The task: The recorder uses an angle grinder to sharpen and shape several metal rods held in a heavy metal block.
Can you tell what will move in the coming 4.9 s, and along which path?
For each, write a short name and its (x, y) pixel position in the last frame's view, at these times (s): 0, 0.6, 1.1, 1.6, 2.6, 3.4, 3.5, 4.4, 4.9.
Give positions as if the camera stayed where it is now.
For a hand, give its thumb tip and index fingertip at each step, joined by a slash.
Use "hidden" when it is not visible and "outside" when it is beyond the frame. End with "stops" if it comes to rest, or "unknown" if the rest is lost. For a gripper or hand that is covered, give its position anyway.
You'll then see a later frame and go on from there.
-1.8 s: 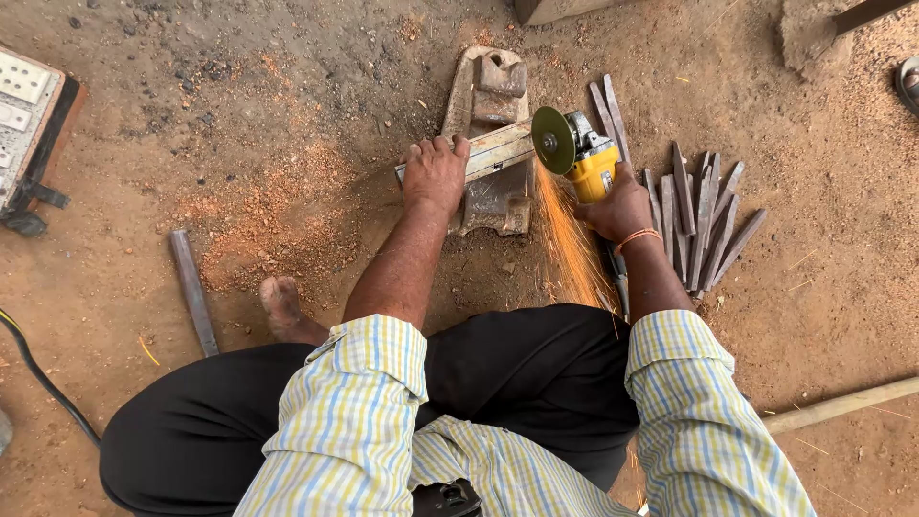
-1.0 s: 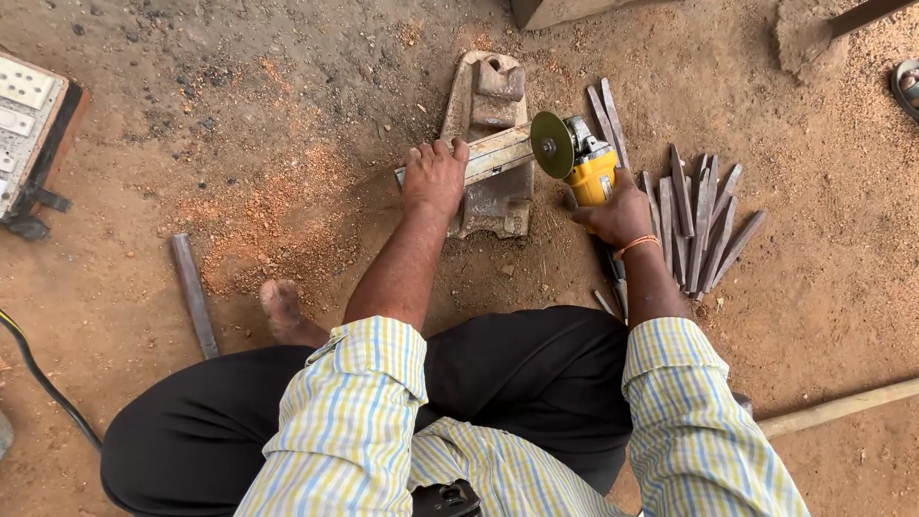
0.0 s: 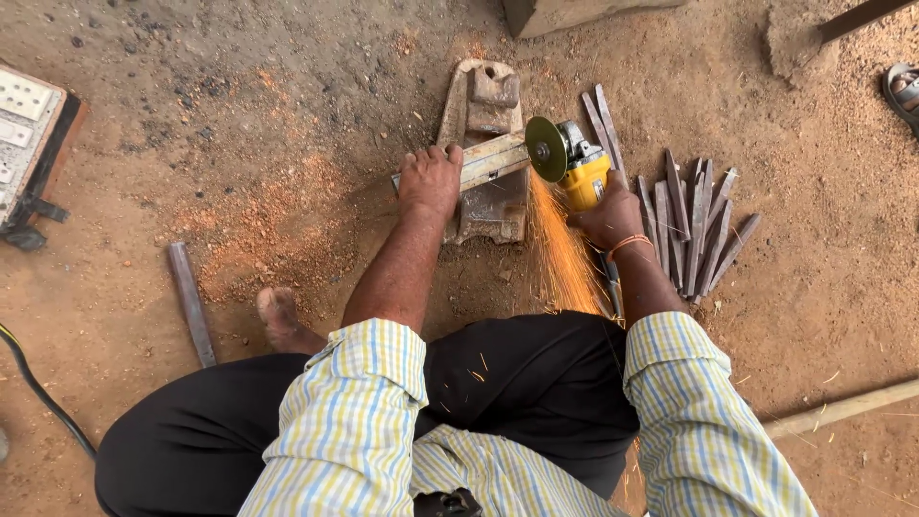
yellow angle grinder: (582, 178) (597, 176) (592, 176) (590, 179) (600, 181) (611, 175) (621, 173) (599, 176) (597, 180)
right hand: (568, 222)/(604, 184) (581, 221)/(613, 183) (579, 217)/(613, 182) (575, 224)/(623, 174) (582, 222)/(624, 185) (587, 215)/(627, 177) (596, 212)/(632, 177) (582, 220)/(621, 184) (582, 223)/(620, 186)

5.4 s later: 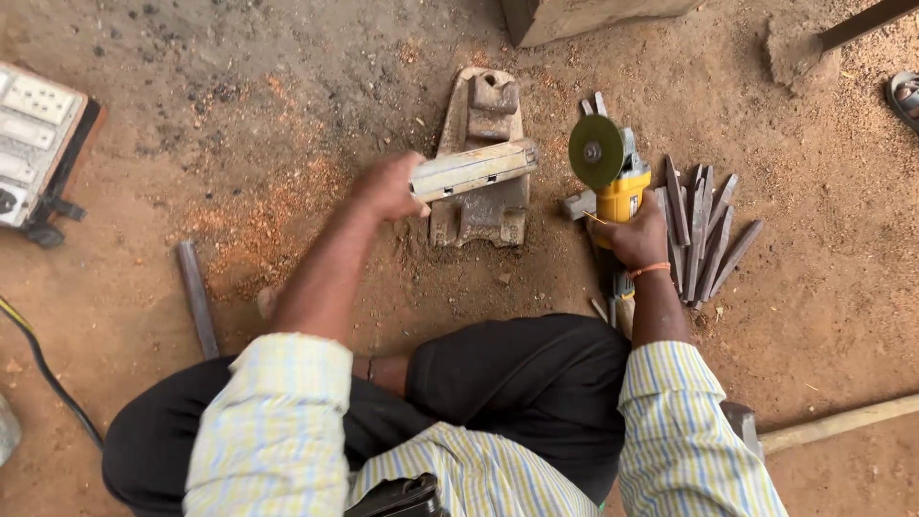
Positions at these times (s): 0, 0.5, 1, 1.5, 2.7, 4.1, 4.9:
yellow angle grinder: (620, 192) (595, 202) (586, 209) (583, 214) (588, 219) (580, 222) (582, 225)
cream metal pipe with square holes: (470, 169) (488, 114) (501, 123) (499, 126) (493, 116) stops
left hand: (423, 211)/(419, 171) (485, 48)/(467, 40) (505, 59)/(491, 65) (511, 61)/(496, 58) (505, 61)/(481, 42) (511, 58)/(486, 42) (513, 65)/(488, 33)
right hand: (596, 227)/(626, 198) (578, 235)/(601, 201) (571, 248)/(603, 208) (568, 251)/(597, 211) (576, 257)/(606, 217) (568, 259)/(602, 217) (573, 262)/(609, 221)

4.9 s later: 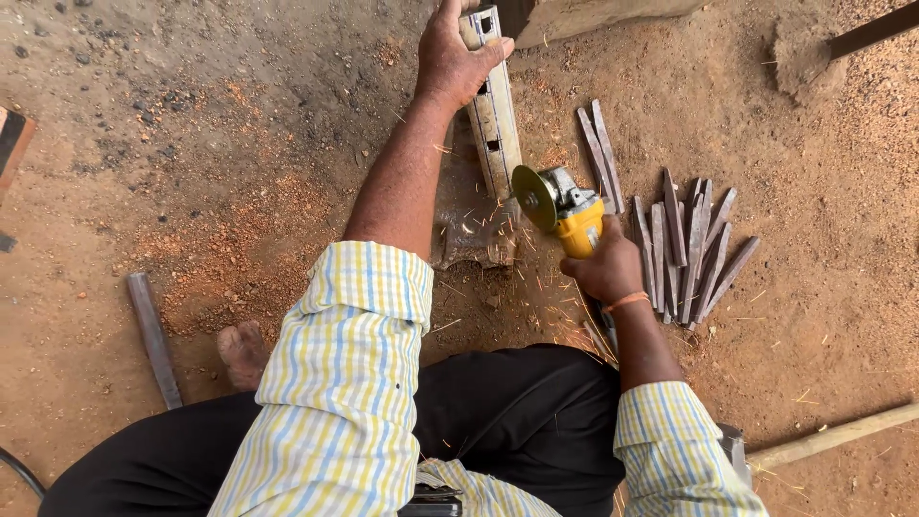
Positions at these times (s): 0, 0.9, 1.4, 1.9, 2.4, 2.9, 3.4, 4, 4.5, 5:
left hand: (509, 44)/(480, 5) (505, 44)/(478, 16) (505, 47)/(476, 11) (507, 48)/(482, 6) (504, 44)/outside (505, 39)/outside (512, 38)/outside (516, 43)/outside (509, 46)/(474, 3) (505, 42)/(481, 32)

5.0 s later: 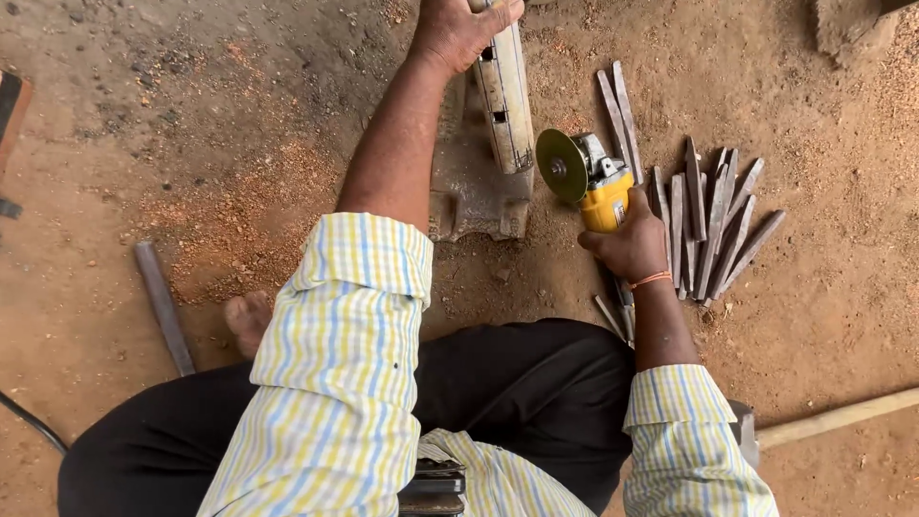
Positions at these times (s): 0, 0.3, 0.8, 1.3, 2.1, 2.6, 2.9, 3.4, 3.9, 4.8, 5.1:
yellow angle grinder: (602, 200) (595, 201) (596, 201) (585, 190) (586, 191) (584, 188) (582, 186) (630, 183) (620, 185) stops
cream metal pipe with square holes: (503, 83) (504, 83) (502, 79) (502, 74) (493, 65) (495, 66) (496, 65) (433, 127) (437, 165) (462, 149) (478, 204)
left hand: (520, 13)/(494, 3) (520, 14)/outside (520, 13)/outside (515, 10)/outside outside outside outside (388, 99)/(348, 74) (373, 168)/(340, 119) (402, 95)/(386, 64) (426, 219)/(413, 129)
right hand: (582, 238)/(625, 194) (577, 242)/(616, 196) (577, 242)/(618, 202) (573, 233)/(611, 182) (568, 230)/(612, 180) (565, 229)/(604, 185) (568, 225)/(602, 183) (599, 217)/(636, 179) (592, 217)/(625, 182) (591, 222)/(616, 191) (592, 216)/(616, 188)

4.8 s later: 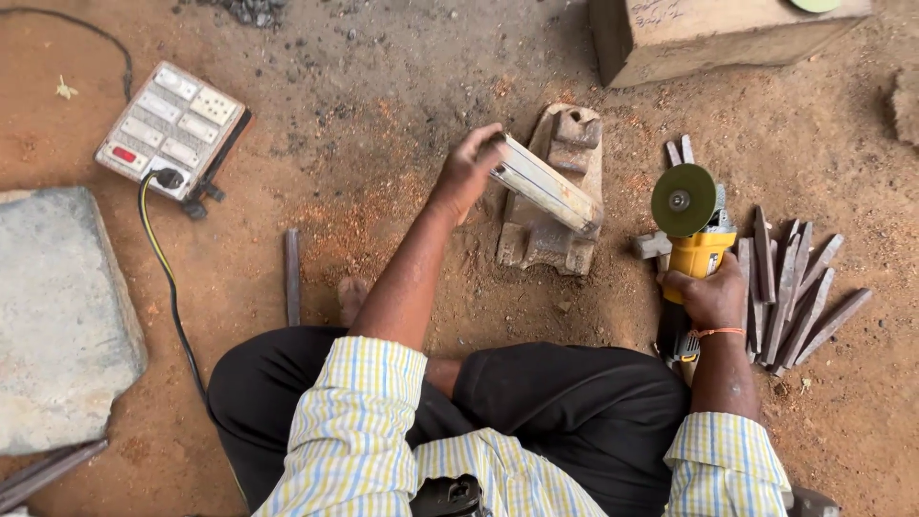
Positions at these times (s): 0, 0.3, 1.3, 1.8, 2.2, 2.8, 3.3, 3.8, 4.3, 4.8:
yellow angle grinder: (698, 248) (696, 249) (709, 241) (699, 238) (707, 227) (702, 207) (697, 206) (713, 215) (702, 201) (702, 203)
cream metal pipe with square holes: (544, 185) (569, 201) (569, 230) (547, 238) (554, 210) (583, 220) (646, 238) stops
left hand: (506, 146)/(500, 126) (508, 239)/(509, 168) (470, 268)/(481, 231) (489, 270)/(474, 239) (490, 236)/(477, 201) (491, 243)/(485, 192) (624, 324)/(640, 293) (622, 325)/(661, 296) (602, 299)/(640, 269) (510, 261)/(518, 236)
right hand: (663, 275)/(692, 251) (666, 272)/(694, 251) (674, 269)/(709, 243) (669, 263)/(703, 238) (674, 252)/(709, 233) (671, 226)/(693, 207) (671, 221)/(677, 211) (690, 224)/(686, 217) (678, 213)/(675, 202) (671, 219)/(704, 218)

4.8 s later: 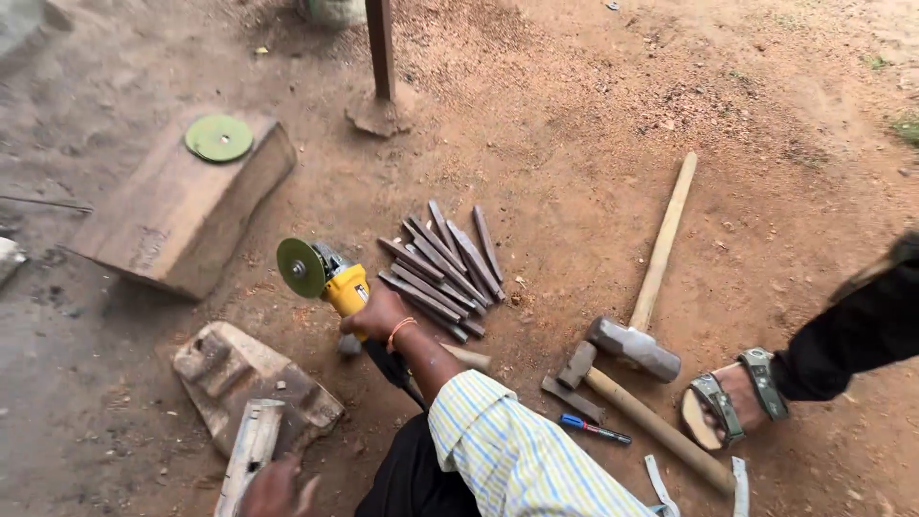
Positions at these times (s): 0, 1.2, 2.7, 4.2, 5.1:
yellow angle grinder: (346, 292) (333, 304) (296, 304) (311, 313) (311, 313)
cream metal pipe with square holes: (248, 462) (251, 447) hidden (241, 389) (242, 388)
left hand: (316, 479)/(296, 457) (259, 510)/(209, 506) unknown
right hand: (343, 325)/(363, 292) (342, 342)/(349, 291) (314, 347)/(322, 299) (330, 346)/(326, 292) (334, 347)/(327, 290)

